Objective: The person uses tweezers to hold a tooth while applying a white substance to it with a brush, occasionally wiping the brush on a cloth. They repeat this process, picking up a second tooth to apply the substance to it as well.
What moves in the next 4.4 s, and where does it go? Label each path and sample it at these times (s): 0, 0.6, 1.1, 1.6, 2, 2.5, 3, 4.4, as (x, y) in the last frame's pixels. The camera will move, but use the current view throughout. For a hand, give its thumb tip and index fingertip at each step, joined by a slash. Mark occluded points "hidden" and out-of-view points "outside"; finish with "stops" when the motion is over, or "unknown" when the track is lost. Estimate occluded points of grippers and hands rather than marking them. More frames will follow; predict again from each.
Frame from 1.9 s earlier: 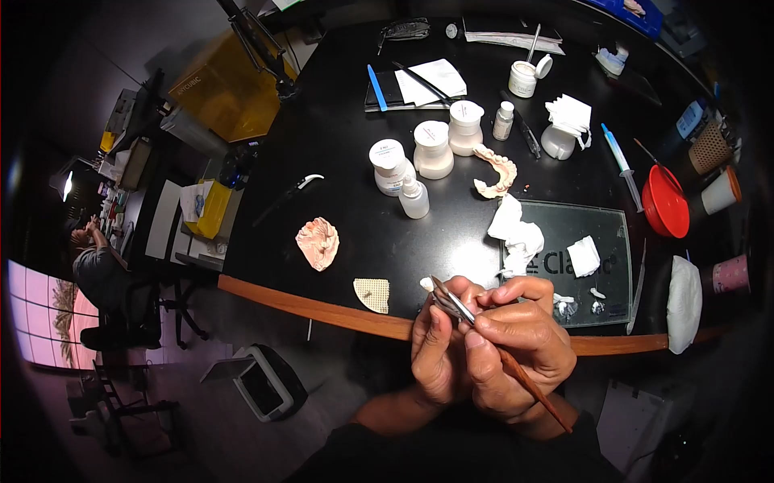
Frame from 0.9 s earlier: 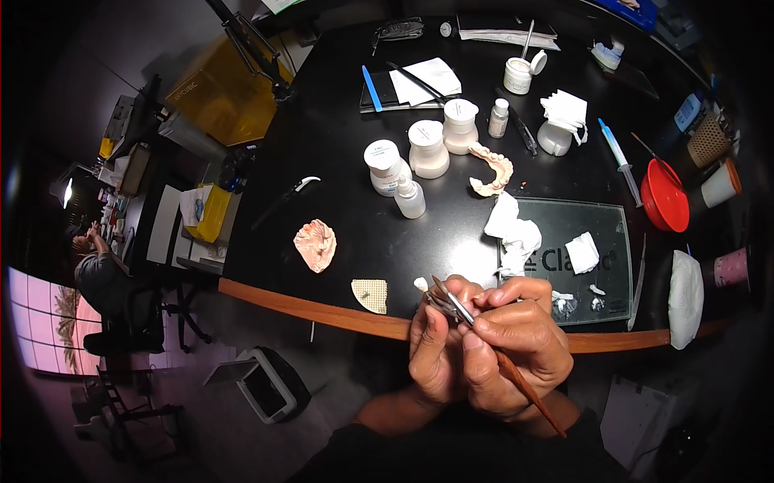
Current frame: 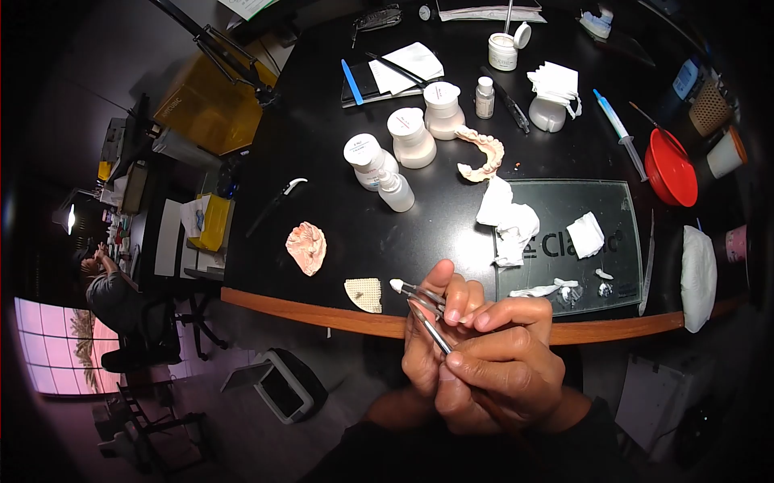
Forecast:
wooden-handled brush: (460, 367) (451, 365) (527, 364) (582, 353) (580, 356) (579, 355) (558, 369) (466, 372)
small white tooth crown: (397, 285) (391, 298) (394, 294) (406, 288) (407, 289) (408, 289) (407, 295) (394, 309)
left hand: (405, 308)/(441, 256) (408, 318)/(435, 278) (406, 313)/(436, 278) (414, 308)/(449, 281) (415, 309)/(450, 282) (415, 308)/(451, 281) (411, 313)/(448, 282) (400, 326)/(426, 294)
right hand: (439, 359)/(453, 367) (426, 352)/(436, 364) (511, 357)/(520, 361) (562, 330)/(568, 333) (561, 330)/(566, 335) (560, 329)/(565, 333) (536, 356)/(548, 354) (452, 360)/(454, 362)

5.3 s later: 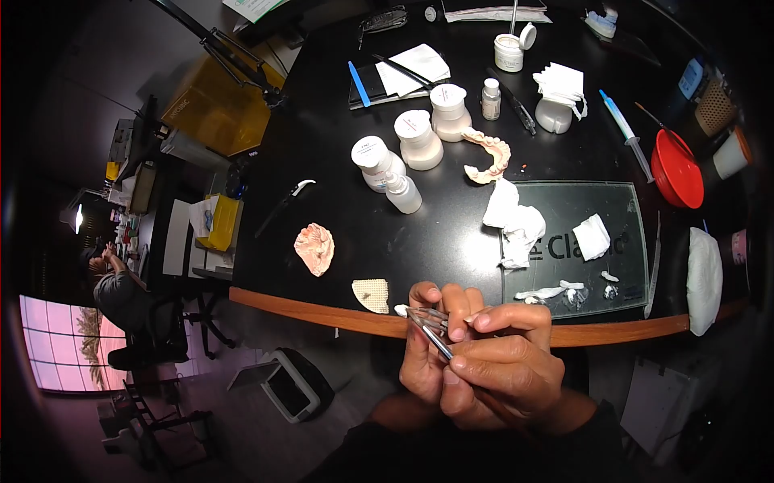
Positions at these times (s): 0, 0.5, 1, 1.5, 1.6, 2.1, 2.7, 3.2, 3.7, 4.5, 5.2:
wooden-handled brush: (469, 376) (470, 377) (470, 377) (469, 378) (470, 378) (465, 373) (455, 368) (453, 367) (454, 368) (464, 371) (484, 357)
small white tooth crown: (400, 309) (401, 311) (402, 311) (400, 309) (396, 309) (390, 306) (384, 303) (385, 304) (384, 304) (390, 300) (396, 300)
left hand: (406, 328)/(432, 295) (406, 328)/(432, 296) (405, 328)/(430, 297) (406, 327)/(429, 297) (404, 324)/(427, 298) (403, 324)/(425, 307) (401, 317)/(416, 317) (403, 320)/(418, 316) (403, 322)/(419, 317) (399, 324)/(425, 320) (407, 327)/(432, 322)
right hand: (452, 361)/(454, 364) (453, 362)/(458, 364) (453, 360)/(458, 363) (453, 362)/(458, 364) (453, 361)/(457, 365) (445, 352)/(447, 362) (438, 357)/(443, 356) (443, 355)/(453, 361) (441, 351)/(451, 359) (446, 345)/(447, 360) (459, 343)/(467, 337)

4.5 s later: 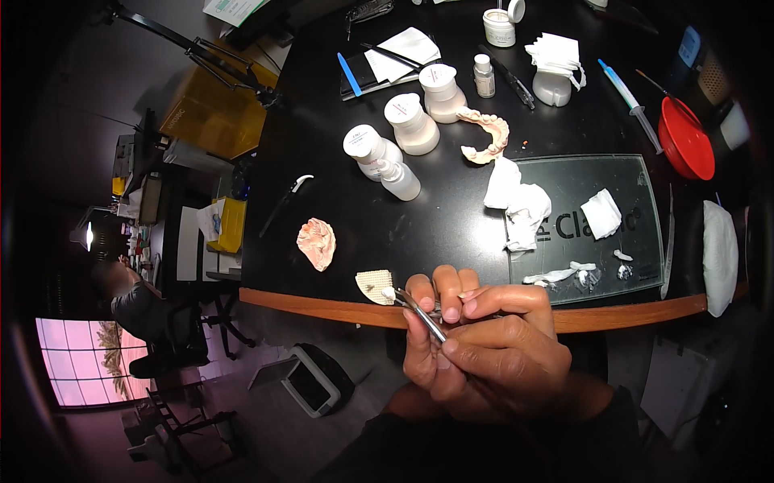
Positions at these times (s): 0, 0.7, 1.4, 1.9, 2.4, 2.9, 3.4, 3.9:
wooden-handled brush: (464, 366) (485, 350) (470, 366) (457, 367) (451, 368) (454, 366) (451, 366) (447, 375)
right hand: (446, 338)/(445, 355) (460, 335)/(466, 329) (450, 344)/(448, 345) (447, 344)/(435, 356) (443, 345)/(429, 359) (444, 345)/(430, 356) (441, 345)/(425, 358) (433, 364)/(427, 370)

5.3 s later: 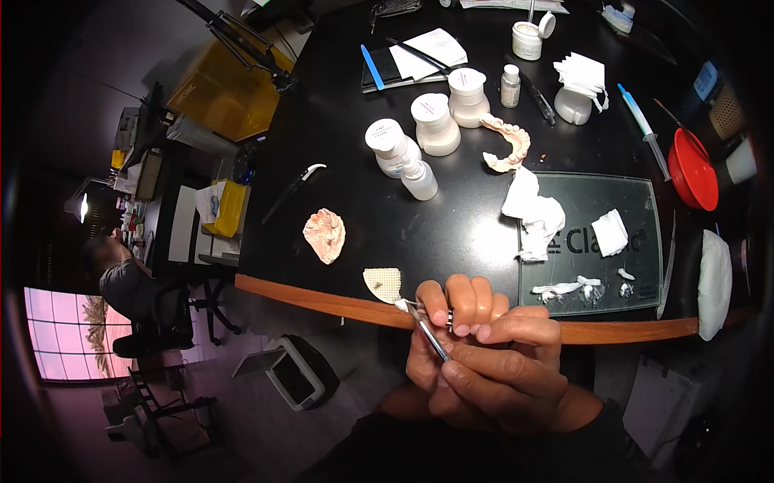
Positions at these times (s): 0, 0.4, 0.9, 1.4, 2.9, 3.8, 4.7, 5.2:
wooden-handled brush: (461, 378) (461, 377) (462, 377) (463, 379) (460, 387) hidden (569, 365) (616, 345)
small white tooth crown: (400, 304) (401, 305) (401, 305) (401, 305) (397, 311) (403, 302) (415, 285) (433, 282)

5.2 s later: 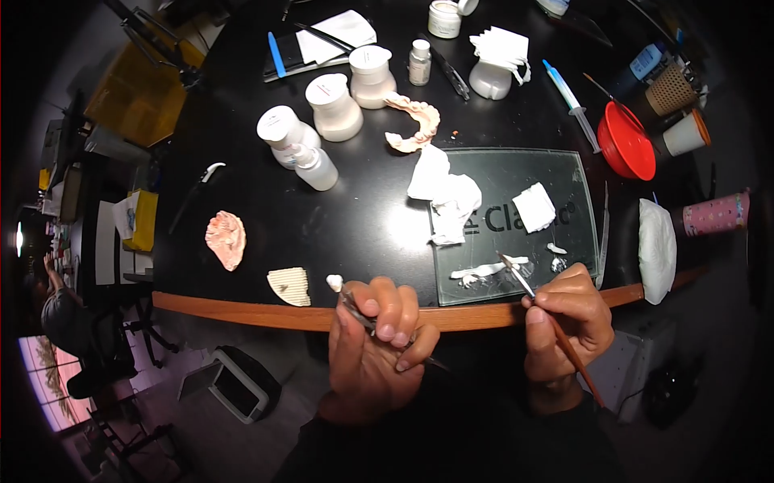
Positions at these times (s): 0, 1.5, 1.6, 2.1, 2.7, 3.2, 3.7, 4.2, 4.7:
wooden-handled brush: (555, 326) (687, 303) (686, 307) (580, 335) (537, 339) (540, 341) stops
metal tweezers: (373, 326) hidden (363, 313) (372, 321) (380, 319) (379, 318) (380, 319) stops
right hand: (532, 308)/(542, 300) (682, 280)/(681, 274) (685, 284)/(684, 276) (560, 315)/(570, 310) (508, 318)/(517, 314) stops

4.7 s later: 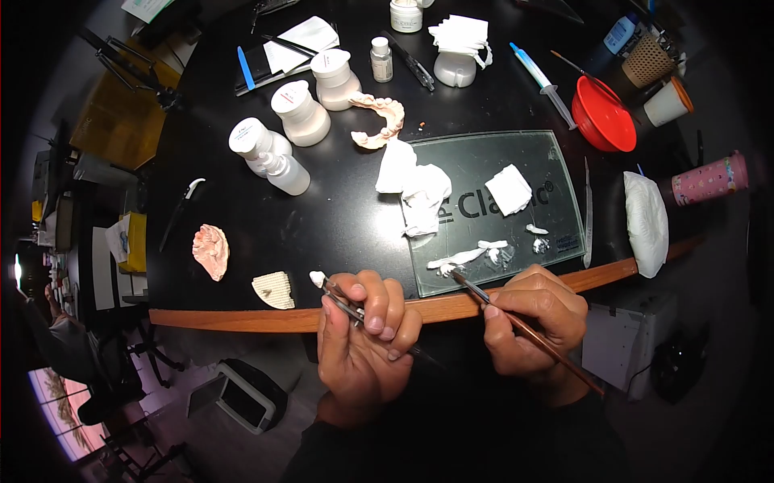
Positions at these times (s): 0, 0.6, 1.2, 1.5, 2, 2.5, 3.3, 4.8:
wooden-handled brush: (526, 328) (418, 372) (408, 371) (403, 373) (384, 375) stops
metal tweezers: (359, 315) (356, 331) (357, 331) (354, 332) (345, 331) stops
small white tooth crown: (317, 278) (308, 301) (303, 306) (299, 308) stops
left hand: (318, 297)/(353, 293) (317, 322)/(345, 327) (312, 332)/(343, 334) (306, 333)/(339, 331) (309, 334)/(335, 331) (303, 335)/(333, 333) stops
right hand: (493, 307)/(500, 303) (389, 359)/(392, 349) (370, 356)/(381, 356) (369, 353)/(376, 359) (359, 355)/(361, 366) (356, 357)/(357, 365) stops

